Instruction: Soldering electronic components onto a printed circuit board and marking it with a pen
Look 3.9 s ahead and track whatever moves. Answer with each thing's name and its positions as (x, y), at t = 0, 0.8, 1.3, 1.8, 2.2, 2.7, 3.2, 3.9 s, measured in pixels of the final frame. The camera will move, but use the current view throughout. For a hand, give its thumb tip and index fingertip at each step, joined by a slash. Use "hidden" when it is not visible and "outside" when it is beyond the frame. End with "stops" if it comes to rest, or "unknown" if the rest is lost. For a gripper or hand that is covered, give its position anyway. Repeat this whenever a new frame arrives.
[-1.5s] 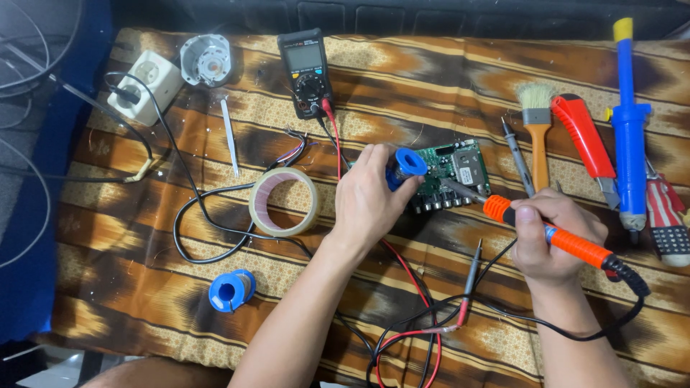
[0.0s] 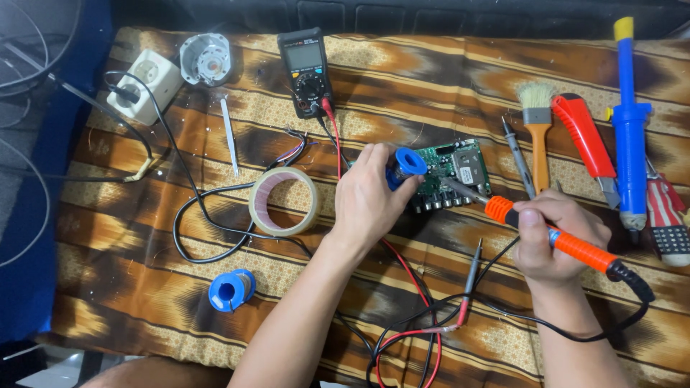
orange soldering iron: (515, 219) (574, 212) (580, 31) (595, 123) (579, 185) (540, 189) (533, 187) (533, 188)
blue solder wire spool: (405, 166) (394, 158) (381, 145) (406, 157) (412, 164) stops
left hand: (416, 179)/(397, 159) (409, 167)/(382, 152) (399, 150)/(374, 143) (418, 163)/(393, 152) (423, 176)/(399, 162) stops
right hand: (532, 208)/(523, 210) (611, 210)/(593, 209) (576, 24)/(578, 12) (584, 177)/(592, 181) (605, 173)/(592, 179) (561, 175)/(542, 176) (552, 175)/(537, 176) (551, 175)/(537, 176)

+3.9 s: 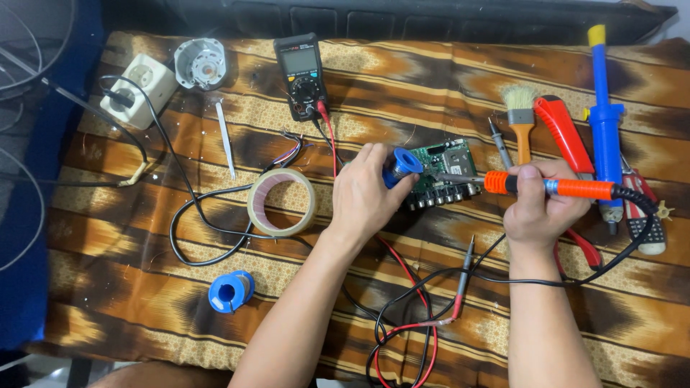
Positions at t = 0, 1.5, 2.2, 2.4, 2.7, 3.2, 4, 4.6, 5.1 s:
orange soldering iron: (513, 183) (512, 188) (506, 189) (501, 191) (506, 194) (498, 196) (496, 199) stops
right hand: (529, 171)/(517, 172) (528, 175)/(516, 176) (519, 175)/(508, 177) (513, 180)/(504, 181) (519, 182)/(513, 182) (507, 185)/(501, 185) (504, 188)/(499, 187) stops

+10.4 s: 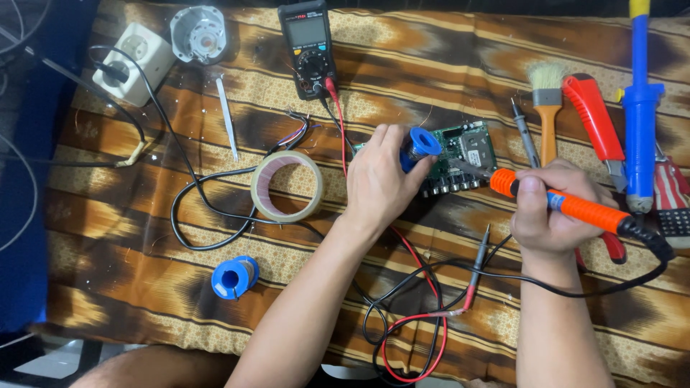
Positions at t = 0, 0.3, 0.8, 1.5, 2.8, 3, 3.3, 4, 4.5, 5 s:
orange soldering iron: (520, 189) (518, 187) (520, 187) (631, 165) (489, 135) (518, 130) (563, 166) (551, 174) (539, 178) (529, 181)
blue solder wire spool: (419, 147) (420, 146) (420, 147) (386, 124) (417, 141) (405, 127) (406, 124) (420, 133) stops
left hand: (431, 159)/(410, 139) (431, 159)/(409, 141) (431, 159)/(410, 140) (408, 125)/(383, 118) (440, 158)/(418, 128) (430, 143)/(403, 118) (423, 136)/(402, 115) (434, 142)/(413, 120) stops
right hand: (533, 178)/(526, 175) (528, 176)/(525, 175) (530, 177)/(526, 175) (674, 165)/(652, 158) (472, 141)/(478, 129) (498, 133)/(513, 122) (587, 165)/(573, 153) (574, 160)/(550, 168) (560, 165)/(540, 170) (551, 171)/(535, 171)

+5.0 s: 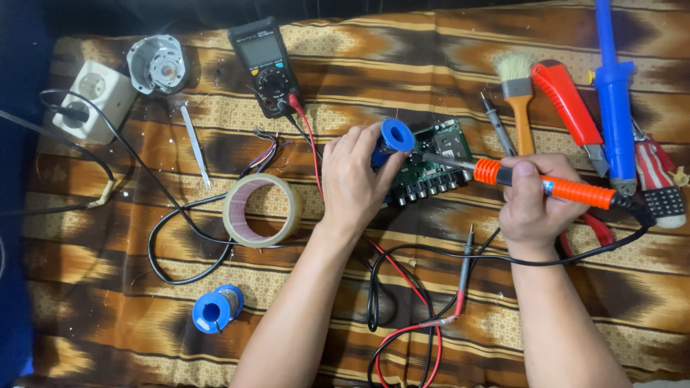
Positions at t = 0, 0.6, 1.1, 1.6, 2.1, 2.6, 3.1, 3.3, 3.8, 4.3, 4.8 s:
orange soldering iron: (507, 177) (508, 176) (506, 179) (512, 179) (507, 180) (509, 151) (431, 161) (428, 160) (498, 127) (481, 130) (561, 145)
blue solder wire spool: (391, 142) (392, 141) (390, 140) (386, 139) (384, 138) (348, 128) (323, 118) (321, 118) (326, 119) (324, 123) (345, 121)
green circuit board: (416, 166) (416, 166) (416, 166) (416, 166) (416, 166) (416, 166) (402, 169) (402, 168) (428, 145) (427, 146) (431, 139)
left hand: (405, 152)/(384, 129) (405, 151)/(384, 128) (404, 150)/(384, 127) (402, 148)/(380, 126) (400, 147)/(378, 125) (365, 133)/(347, 117) (345, 118)/(321, 108) (342, 116)/(320, 108) (348, 118)/(324, 109) (347, 124)/(325, 108) (358, 132)/(334, 114)
right hand: (526, 165)/(512, 165) (527, 165)/(512, 165) (526, 168)/(513, 167) (530, 169)/(516, 168) (526, 170)/(513, 169) (506, 168)/(509, 135) (412, 201)/(416, 151) (421, 199)/(414, 155) (472, 157)/(482, 119) (446, 166)/(463, 124) (595, 148)/(565, 129)

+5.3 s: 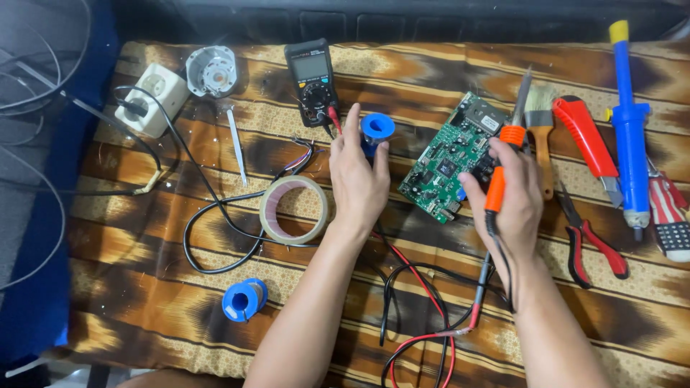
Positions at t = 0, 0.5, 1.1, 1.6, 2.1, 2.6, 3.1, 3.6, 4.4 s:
orange soldering iron: (507, 154) (594, 162) (571, 182) (554, 180) (554, 180) (551, 180) (567, 182) (592, 179) (601, 151)
blue solder wire spool: (375, 133) (396, 142) (409, 148) (412, 149) (413, 150) (414, 150) (406, 142) (384, 138) (378, 146)
green circuit board: (455, 157) (475, 152) stops
left hand: (381, 144)/(353, 105) (403, 154)/(387, 136) (414, 161)/(402, 142) (417, 161)/(403, 143) (419, 163)/(406, 143) (419, 163)/(406, 143) (412, 154)/(397, 134) (384, 151)/(373, 119) (389, 161)/(367, 110)
right hand: (466, 174)/(497, 143) (610, 168)/(596, 142) (601, 166)/(568, 183) (577, 164)/(554, 183) (577, 164)/(559, 183) (571, 165)/(553, 189) (594, 168)/(571, 188) (628, 168)/(590, 176) (617, 159)/(612, 141)

